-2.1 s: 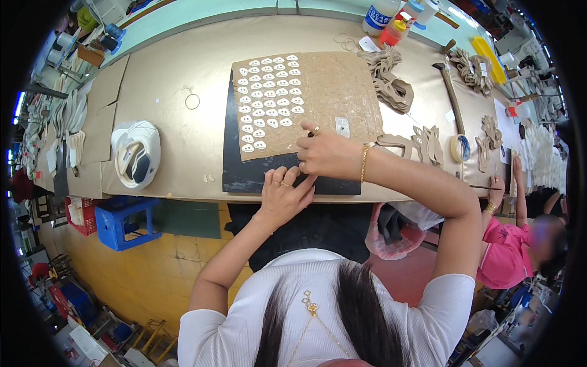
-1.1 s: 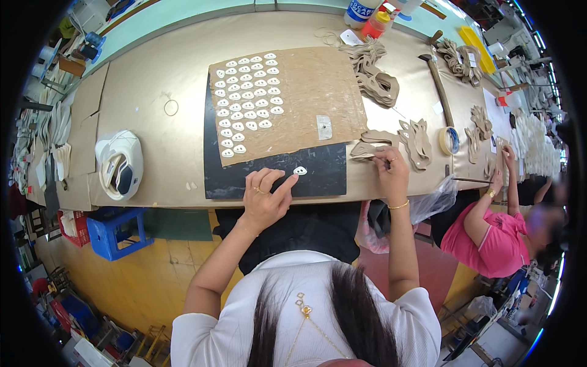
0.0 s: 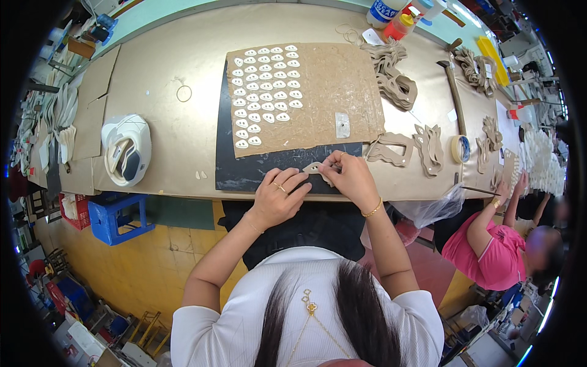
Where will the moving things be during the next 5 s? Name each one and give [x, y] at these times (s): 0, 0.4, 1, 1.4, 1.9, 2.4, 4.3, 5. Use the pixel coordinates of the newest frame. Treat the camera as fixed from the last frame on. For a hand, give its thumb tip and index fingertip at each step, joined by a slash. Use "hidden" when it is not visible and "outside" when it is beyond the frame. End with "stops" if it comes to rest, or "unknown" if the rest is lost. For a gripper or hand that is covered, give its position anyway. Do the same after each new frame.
black thread snips: [335, 167] [335, 167] [338, 168] [338, 167] [337, 158] [333, 153] [470, 153] [348, 114]
small white two-hole patch: [314, 168] [314, 168] [314, 168] [314, 168] hidden hidden [441, 122] hidden
beige U-shaped leather piece: [322, 172] [322, 173] [323, 173] [324, 174] [327, 173] [327, 174] [455, 138] hidden
left hand: [300, 194]/[308, 185] [301, 192]/[309, 183] [303, 193]/[313, 173] [305, 193]/[313, 173] [305, 193]/[313, 174] [306, 192]/[314, 173] [297, 185]/[310, 170] [290, 172]/[296, 154]
right hand: [319, 167]/[328, 168] [319, 167]/[328, 168] [325, 170]/[332, 170] [326, 169]/[333, 170] [324, 167]/[333, 163] [320, 163]/[329, 160] [455, 141]/[454, 140] [347, 121]/[349, 109]

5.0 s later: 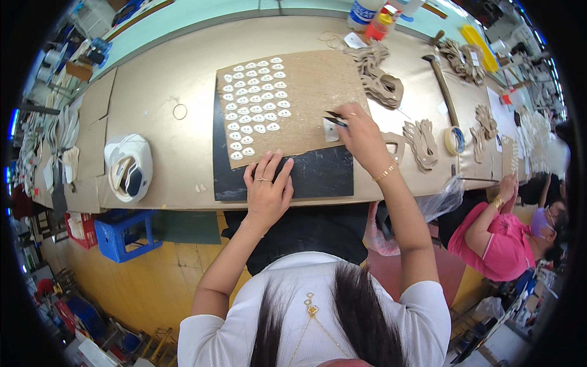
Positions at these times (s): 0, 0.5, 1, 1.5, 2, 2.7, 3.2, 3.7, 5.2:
black thread snips: [337, 118] [299, 80] [292, 106] [317, 146] [350, 152] [387, 159] [353, 168] [340, 166] [333, 157]
small white two-hole patch: [284, 113] [284, 113] [287, 114] [314, 153] [316, 159] [319, 168] stops
beige U-shaped leather piece: [394, 145] [394, 145] [394, 145] [394, 145] [394, 145] [381, 147] [334, 171] [326, 172] [329, 175]
left hand: [286, 180]/[290, 162] [300, 178]/[296, 157] [308, 175]/[298, 153] [302, 176]/[297, 156] [307, 187]/[314, 172] [305, 187]/[309, 172] [300, 189]/[307, 181] [303, 193]/[308, 185] [308, 195]/[318, 174]
right hand: [337, 125]/[337, 113] [290, 109]/[288, 109] [292, 102]/[293, 106] [319, 143]/[320, 143] [316, 166]/[317, 162] [381, 156]/[382, 150] [335, 167]/[336, 166] [325, 167]/[335, 169] [323, 165]/[334, 167]

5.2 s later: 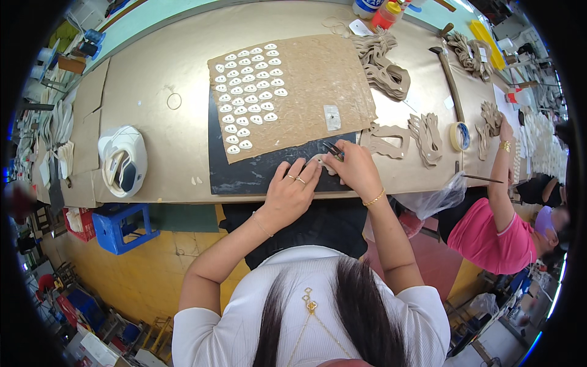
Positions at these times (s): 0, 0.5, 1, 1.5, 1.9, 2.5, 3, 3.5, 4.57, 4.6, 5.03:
black thread snips: [334, 150] [329, 151] [375, 149] [364, 167] [366, 160] [425, 152] [453, 135] [370, 117] [279, 109] [280, 109] [294, 109]
small white two-hole patch: [320, 161] [319, 161] [317, 161] [316, 161] [349, 143] [391, 120] [419, 105] hidden hidden hidden hidden
beige U-shaped leather piece: [329, 168] [324, 162] [349, 167] [340, 164] [344, 164] [407, 138] [434, 124] hidden hidden hidden hidden
left hand: [307, 188]/[317, 166] [307, 188]/[318, 166] [311, 185]/[322, 163] [302, 197]/[313, 174] [318, 189]/[322, 175] [304, 166]/[308, 150] [304, 170]/[311, 154] [294, 171]/[296, 153] [300, 169]/[296, 148] [300, 170]/[297, 149] [300, 166]/[296, 143]
right hand: [323, 157]/[334, 159] [322, 156]/[334, 155] [360, 152]/[371, 154] [351, 163]/[360, 162] [353, 156]/[360, 153] [406, 140]/[406, 143] [441, 130]/[441, 136] [365, 123]/[374, 114] [283, 102]/[279, 101] [285, 103]/[281, 101] [298, 104]/[291, 102]

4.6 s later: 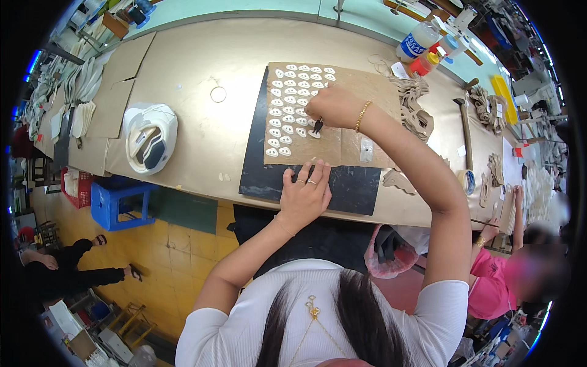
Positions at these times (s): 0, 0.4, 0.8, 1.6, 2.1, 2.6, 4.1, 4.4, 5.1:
black thread snips: [318, 125] [333, 128] hidden hidden hidden hidden [382, 176] [359, 173] [360, 171]
small white two-hole patch: [315, 134] [312, 130] [312, 130] hidden hidden hidden [348, 172] stops
beige U-shaped leather piece: [397, 181] [397, 181] [397, 181] [397, 181] [397, 181] [397, 181] [367, 175] [350, 178] [351, 178]
left hand: [324, 185]/[326, 165] [325, 182]/[327, 160] [324, 181]/[327, 160] [319, 184]/[320, 165] [316, 184]/[322, 169] [330, 198]/[335, 179] [328, 191]/[335, 182] [327, 192]/[334, 186] [334, 195]/[342, 179]
right hand: [324, 121]/[321, 118] [337, 125]/[332, 122] [315, 120]/[313, 119] [337, 168]/[340, 165] [334, 172]/[336, 170] [339, 173]/[342, 172] [367, 174]/[368, 172] [347, 171]/[352, 174] [349, 174]/[355, 176]

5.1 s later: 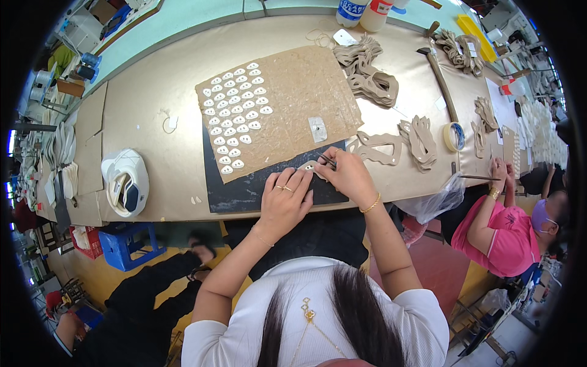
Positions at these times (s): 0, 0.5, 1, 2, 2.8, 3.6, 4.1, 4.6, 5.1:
black thread snips: [328, 161] [329, 159] [329, 157] [312, 146] [342, 162] [342, 163] [339, 168] [347, 182] [355, 205]
beige U-shaped leather piece: [318, 171] [321, 172] [319, 169] [317, 170] [327, 172] [327, 173] [328, 173] [330, 182] [334, 200]
left hand: [307, 192]/[309, 175] [308, 192]/[310, 173] [307, 195]/[309, 173] [300, 197]/[305, 181] [303, 198]/[307, 180] [305, 193]/[305, 172] [309, 192]/[312, 168] [315, 191]/[316, 168] [312, 207]/[318, 184]
right hand: [317, 167]/[325, 166] [318, 166]/[327, 168] [317, 165]/[325, 164] [312, 160]/[320, 152] [334, 166]/[339, 159] [335, 168]/[339, 160] [338, 172]/[344, 163] [340, 186]/[344, 180] [344, 209]/[338, 204]

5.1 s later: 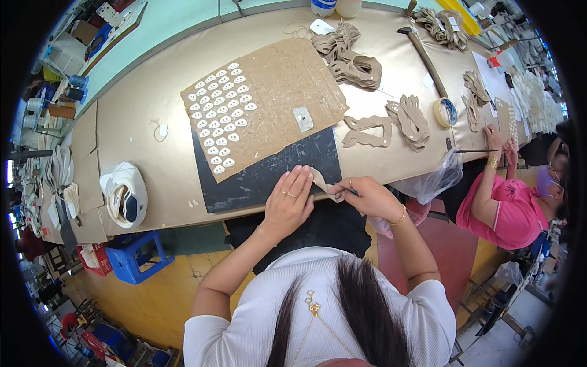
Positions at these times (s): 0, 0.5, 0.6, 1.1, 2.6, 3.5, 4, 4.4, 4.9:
black thread snips: [350, 191] [356, 188] [363, 187] [420, 171] [326, 109] [261, 98] [279, 108] [300, 131] [332, 100]
small white two-hole patch: [249, 106] [249, 106] [249, 106] [249, 106] [249, 106] [255, 106] [272, 121] [286, 142] [302, 166]
beige U-shaped leather piece: [328, 188] [339, 179] [346, 181] [403, 183] hidden hidden hidden hidden hidden
left hand: [308, 197]/[311, 173] [310, 198]/[308, 172] [311, 196]/[311, 173] [305, 193]/[312, 179] [293, 192]/[291, 170] [292, 178]/[280, 155] [295, 174]/[279, 151] [294, 189]/[296, 174] [297, 188]/[300, 172]
right hand: [340, 196]/[333, 192] [354, 187]/[344, 180] [362, 186]/[354, 180] [411, 179]/[412, 175] [321, 116]/[325, 102] [261, 90]/[262, 92] [286, 103]/[278, 103] [302, 165]/[302, 162] [339, 113]/[332, 103]

